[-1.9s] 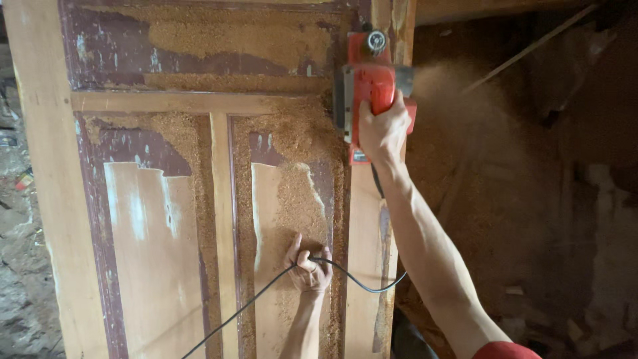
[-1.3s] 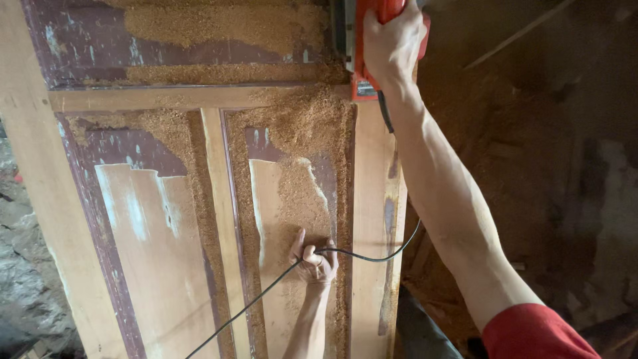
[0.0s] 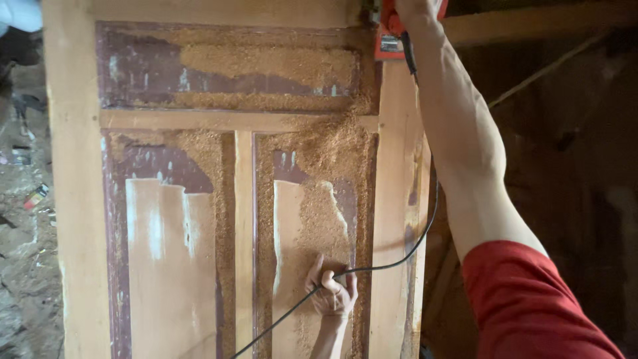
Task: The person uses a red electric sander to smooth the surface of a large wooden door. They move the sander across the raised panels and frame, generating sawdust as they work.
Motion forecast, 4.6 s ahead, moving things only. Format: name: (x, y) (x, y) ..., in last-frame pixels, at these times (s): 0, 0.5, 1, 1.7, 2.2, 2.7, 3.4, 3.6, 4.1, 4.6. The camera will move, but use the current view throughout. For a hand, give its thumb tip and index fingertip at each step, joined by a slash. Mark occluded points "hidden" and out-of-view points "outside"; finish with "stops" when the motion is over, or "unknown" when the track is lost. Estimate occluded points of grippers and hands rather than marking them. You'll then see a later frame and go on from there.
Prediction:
red electric planer: (420, 143) (450, 307) outside outside outside outside outside outside outside outside
black power cord: (327, 279) (327, 284) outside outside outside outside outside outside outside outside
left hand: (350, 269)/(332, 271) (342, 272)/(323, 272) outside outside outside outside outside outside outside outside

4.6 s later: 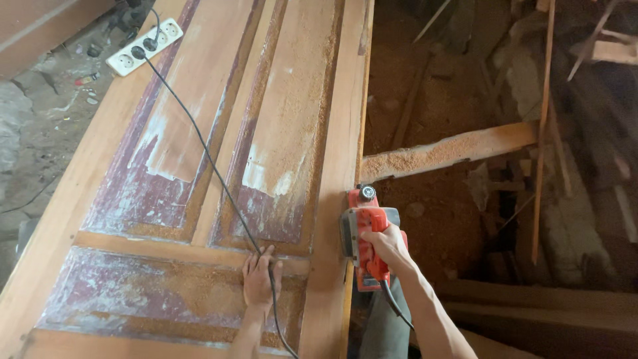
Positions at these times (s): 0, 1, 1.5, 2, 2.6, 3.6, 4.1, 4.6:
red electric planer: (370, 235) (379, 282) outside outside outside (343, 325) (343, 312) (343, 288)
black power cord: (261, 254) (263, 258) (265, 261) (266, 267) stops
left hand: (279, 263)/(271, 252) (285, 266)/(274, 246) (285, 273)/(274, 261) (287, 278)/(274, 267) (286, 279)/(274, 270) (288, 279)/(273, 263) (293, 282)/(277, 272) (292, 284)/(277, 269)
right hand: (364, 234)/(363, 228) (388, 273)/(375, 272) outside outside outside (334, 333)/(337, 330) (338, 290)/(339, 297) (340, 271)/(341, 276)

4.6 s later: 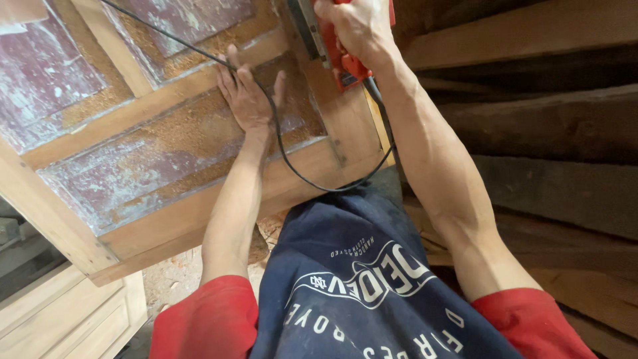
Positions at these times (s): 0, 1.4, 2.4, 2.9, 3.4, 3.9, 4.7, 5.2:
red electric planer: (337, 30) outside outside outside outside outside outside outside
black power cord: (234, 70) (235, 65) (267, 10) (263, 11) (259, 7) (259, 7) outside outside
left hand: (278, 71)/(249, 64) (278, 67)/(249, 67) outside outside outside outside outside outside
right hand: (320, 6)/(326, 14) outside outside outside outside outside outside outside

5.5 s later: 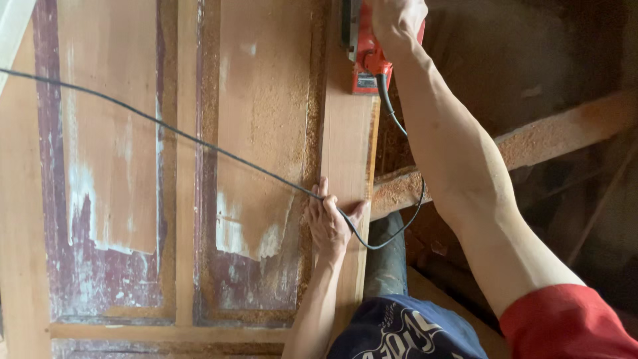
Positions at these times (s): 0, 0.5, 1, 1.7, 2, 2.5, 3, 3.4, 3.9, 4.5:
red electric planer: (374, 38) outside outside outside outside outside outside outside outside outside
black power cord: (323, 199) (323, 200) (332, 95) (335, 23) (335, 22) (330, 15) (326, 12) (327, 11) (330, 7) (333, 14)
left hand: (366, 201)/(334, 197) (362, 195)/(335, 197) (373, 104)/(344, 96) (374, 31)/(345, 19) (369, 29)/(345, 18) (355, 15)/(341, 8) (353, 13)/(339, 8) (353, 8)/(340, 1) (353, 5)/outside (353, 20)/(341, 3)
right hand: outside/(384, 13) outside outside outside outside outside outside outside outside outside

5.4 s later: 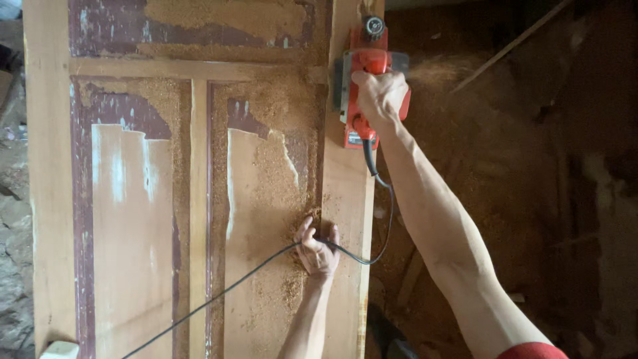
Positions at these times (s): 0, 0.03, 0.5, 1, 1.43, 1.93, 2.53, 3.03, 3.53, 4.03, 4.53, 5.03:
red electric planer: (367, 85) (368, 81) (368, 23) (364, 7) outside (390, 245) outside outside outside outside outside outside
black power cord: (309, 240) (310, 240) (308, 241) (306, 239) (307, 236) (329, 204) outside outside outside outside outside outside
left hand: (334, 226)/(313, 227) (334, 226)/(313, 227) (333, 226)/(312, 226) (332, 225)/(315, 226) (328, 224)/(313, 224) (349, 202)/(342, 190) outside outside outside outside outside outside
right hand: (359, 74)/(366, 84) (359, 70)/(366, 81) (363, 4)/(369, 9) outside outside (367, 232)/(370, 217) outside outside outside outside outside outside

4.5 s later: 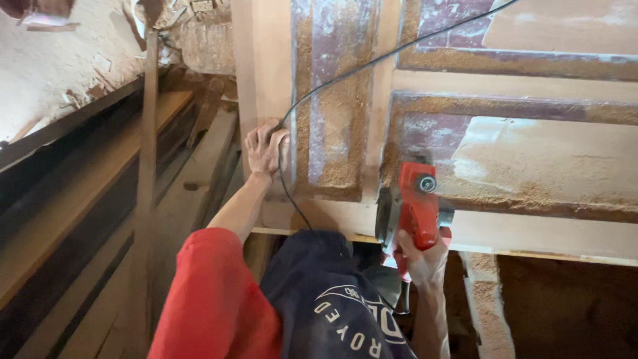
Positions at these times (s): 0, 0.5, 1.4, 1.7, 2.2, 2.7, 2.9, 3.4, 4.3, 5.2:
red electric planer: (414, 214) (365, 203) (319, 141) (318, 124) (321, 103) (321, 71) (321, 61) (321, 22) (334, 43) (343, 53)
black power cord: (279, 128) (274, 125) (246, 67) (245, 63) (247, 65) (251, 76) (251, 62) (246, 3) (247, 12) (245, 13)
left hand: (287, 137)/(286, 130) (283, 134)/(283, 126) (248, 71)/(249, 64) (247, 69)/(247, 62) (250, 70)/(250, 60) (254, 66)/(253, 56) (253, 36)/(251, 26) (250, 2)/outside (259, 4)/(244, 7) (253, 2)/(242, 2)
right hand: (402, 232)/(410, 223) (353, 231)/(364, 223) (307, 164)/(314, 166) (309, 143)/(316, 144) (309, 122)/(320, 123) (311, 77)/(319, 79) (311, 65)/(320, 66) (311, 37)/(320, 39) (324, 66)/(332, 57) (328, 77)/(338, 77)

